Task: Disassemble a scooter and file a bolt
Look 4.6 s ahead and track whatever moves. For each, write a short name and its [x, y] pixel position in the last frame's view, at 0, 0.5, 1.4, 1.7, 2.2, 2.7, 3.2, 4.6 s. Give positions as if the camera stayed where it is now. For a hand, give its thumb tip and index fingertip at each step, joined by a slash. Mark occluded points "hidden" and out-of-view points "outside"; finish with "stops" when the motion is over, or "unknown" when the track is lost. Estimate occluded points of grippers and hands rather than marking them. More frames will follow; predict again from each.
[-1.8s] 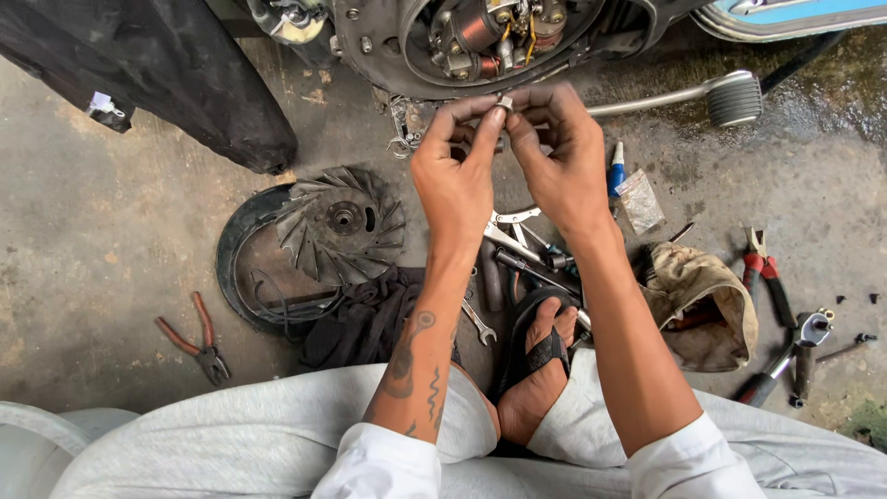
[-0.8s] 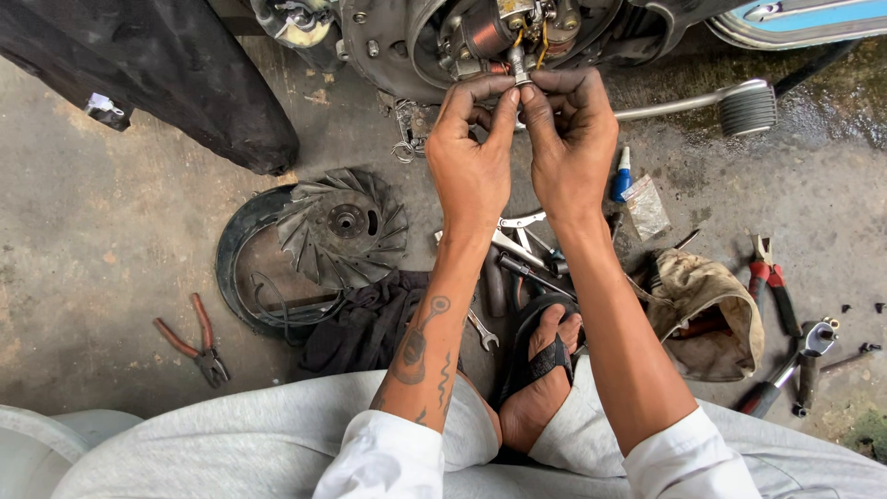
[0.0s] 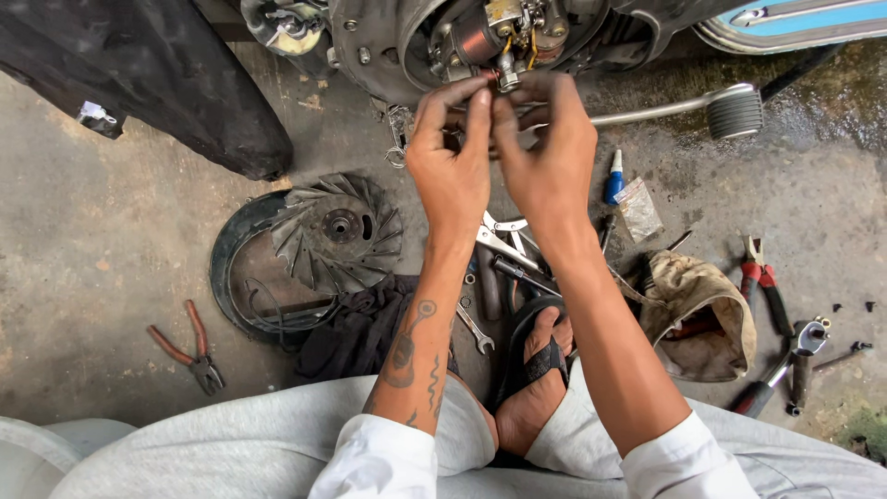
left hand: [481, 98]/[485, 83] [447, 117]/[454, 107] [440, 138]/[446, 127] [437, 140]/[443, 133] [437, 147]/[445, 137] [438, 150]/[446, 141] [437, 155]/[445, 146] [472, 143]/[481, 134]
right hand: [497, 105]/[518, 87] [499, 83]/[509, 119] [509, 74]/[481, 98] [496, 73]/[499, 101] [533, 64]/[483, 100] [521, 67]/[484, 98] [509, 69]/[495, 105] [488, 85]/[519, 83]

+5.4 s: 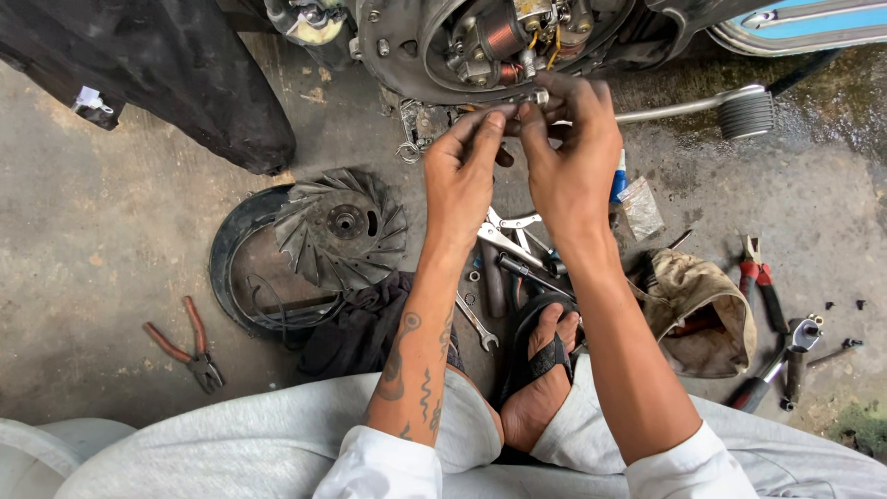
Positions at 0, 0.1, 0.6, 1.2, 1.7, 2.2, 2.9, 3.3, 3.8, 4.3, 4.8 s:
small silver nut: [541, 97] [542, 99] [529, 76] [526, 71] [526, 72] [526, 72] [529, 68] stops
left hand: [497, 120]/[513, 108] [506, 115]/[521, 102] [510, 112]/[512, 78] [505, 114]/[506, 74] [500, 119]/[515, 89] [486, 120]/[503, 91] [480, 125]/[495, 100] [469, 123]/[486, 105] [454, 126]/[471, 108] stops
right hand: [528, 107]/[535, 81] [528, 109]/[546, 84] [527, 86]/[541, 77] [523, 78]/[540, 72] [538, 67]/[530, 76] [543, 71]/[510, 96] [528, 69]/[515, 101] [537, 65]/[514, 103] [522, 66]/[528, 115] [534, 66]/[520, 104] [534, 63]/[510, 96]

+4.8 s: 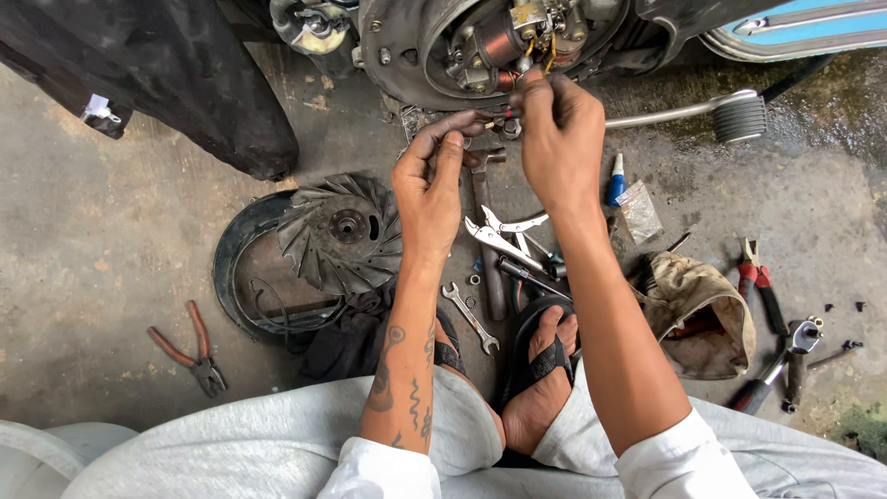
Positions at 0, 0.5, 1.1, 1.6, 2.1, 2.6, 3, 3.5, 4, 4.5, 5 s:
left hand: [454, 134]/[470, 117] [452, 137]/[467, 121] [450, 139]/[466, 124] [450, 142]/[465, 126] [454, 141]/[469, 126] [449, 142]/[465, 125] [451, 142]/[468, 127] [450, 148]/[467, 132] stops
right hand: [533, 72]/[510, 104] [533, 74]/[515, 108] [525, 73]/[506, 113] [522, 74]/[522, 117] [524, 75]/[534, 98] [508, 75]/[522, 111] [518, 73]/[519, 118] [517, 77]/[534, 98] [517, 69]/[534, 122] [508, 82]/[520, 106] [538, 67]/[506, 92]

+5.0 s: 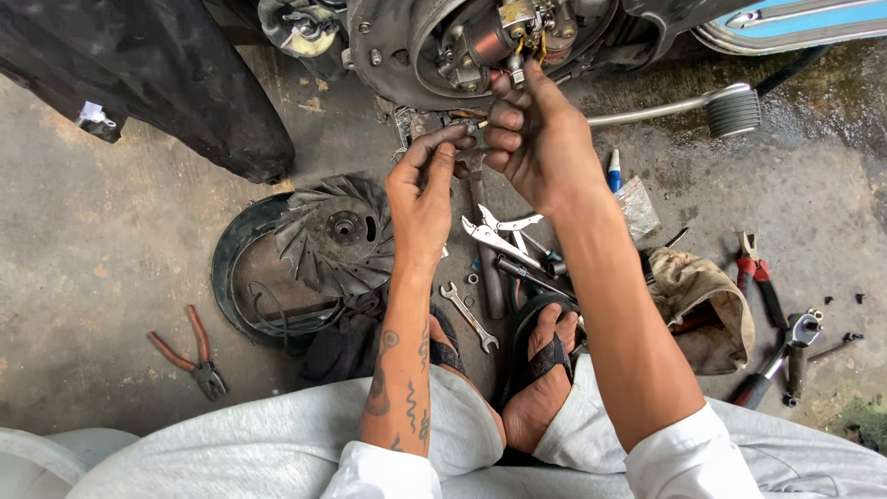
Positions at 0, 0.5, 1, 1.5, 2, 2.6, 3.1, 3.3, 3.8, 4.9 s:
small silver nut: [517, 76] [523, 73] [519, 75] [519, 75] [514, 69] [517, 70] [521, 74] [518, 72] [517, 75] [534, 241]
left hand: [446, 146]/[463, 132] [497, 100]/[501, 80] [501, 93]/[506, 73] [507, 95]/[515, 65] [486, 94]/[496, 73] [490, 106]/[498, 80] [494, 103]/[501, 76] [493, 102]/[504, 76] [498, 100]/[514, 75] [512, 85]/[529, 99]
right hand: [529, 62]/[498, 87] [512, 74]/[529, 113] [541, 56]/[503, 97] [522, 61]/[518, 94] [510, 61]/[501, 94] [509, 65]/[521, 107] [506, 72]/[517, 96] [525, 62]/[502, 95] [517, 71]/[501, 100] [541, 231]/[531, 235]

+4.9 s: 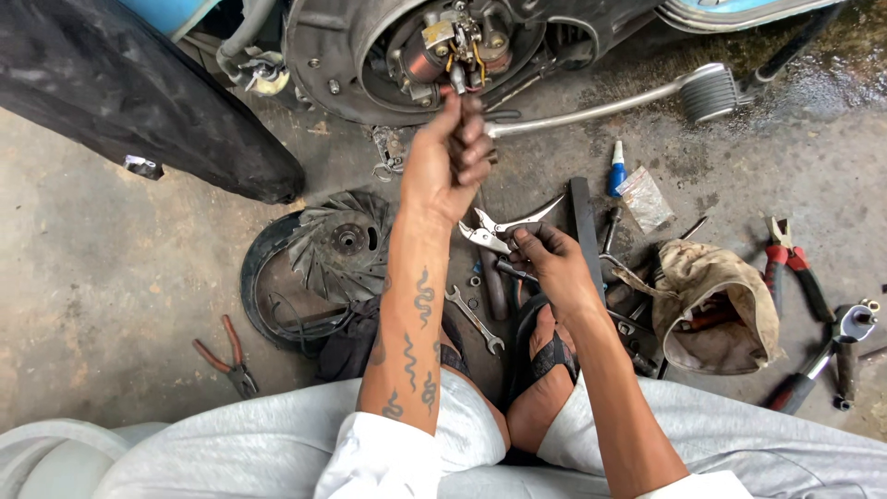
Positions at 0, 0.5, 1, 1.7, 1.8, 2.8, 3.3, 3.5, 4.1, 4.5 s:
small silver nut: [513, 243] [510, 257] [483, 284] [490, 276] [489, 278] [487, 274] [488, 276] [487, 280] outside outside
left hand: [458, 96]/[476, 107] [481, 178]/[501, 201] [476, 290]/[474, 281] [489, 282]/[485, 269] [491, 283]/[487, 269] [482, 280]/[484, 268] [483, 274]/[488, 267] [488, 275]/[490, 272] outside outside
right hand: [518, 232]/[510, 237] [510, 256]/[505, 247] [486, 291]/[492, 284] [497, 280]/[495, 266] [496, 280]/[494, 266] [490, 284]/[490, 270] [485, 283]/[488, 273] [484, 285]/[490, 277] outside outside

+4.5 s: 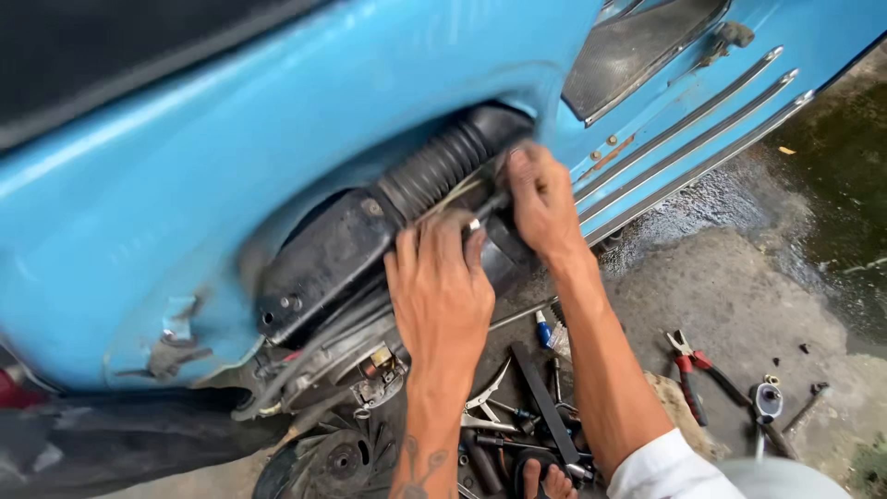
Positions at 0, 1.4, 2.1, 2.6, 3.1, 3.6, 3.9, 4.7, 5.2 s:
small silver nut: [474, 225] [651, 426] [645, 422] [642, 419] hidden hidden hidden hidden hidden
beige canvas tool bag: [671, 405] [657, 420] [655, 425] [655, 432] [658, 417] stops
T-shaped spark plug wrench: [779, 438] [779, 438] [779, 438] [802, 440] [693, 406] [689, 315] [668, 250] [558, 175] [545, 187]
grey spark plug cable with cap: [492, 205] [506, 299] stops
left hand: [484, 228]/[471, 216] [654, 430]/[653, 415] [684, 456]/[674, 443] [643, 427]/[635, 418] [650, 403]/[647, 338] [668, 387]/[660, 377] [651, 309]/[641, 275] [524, 261]/[515, 244] [524, 223]/[518, 213]
right hand: [512, 149]/[496, 182] [681, 437]/[670, 424] outside/[800, 498] [779, 442]/[805, 441] [718, 413]/[708, 429] [688, 331]/[665, 344] [686, 271]/[673, 299] [567, 214]/[563, 186] [539, 228]/[532, 215]

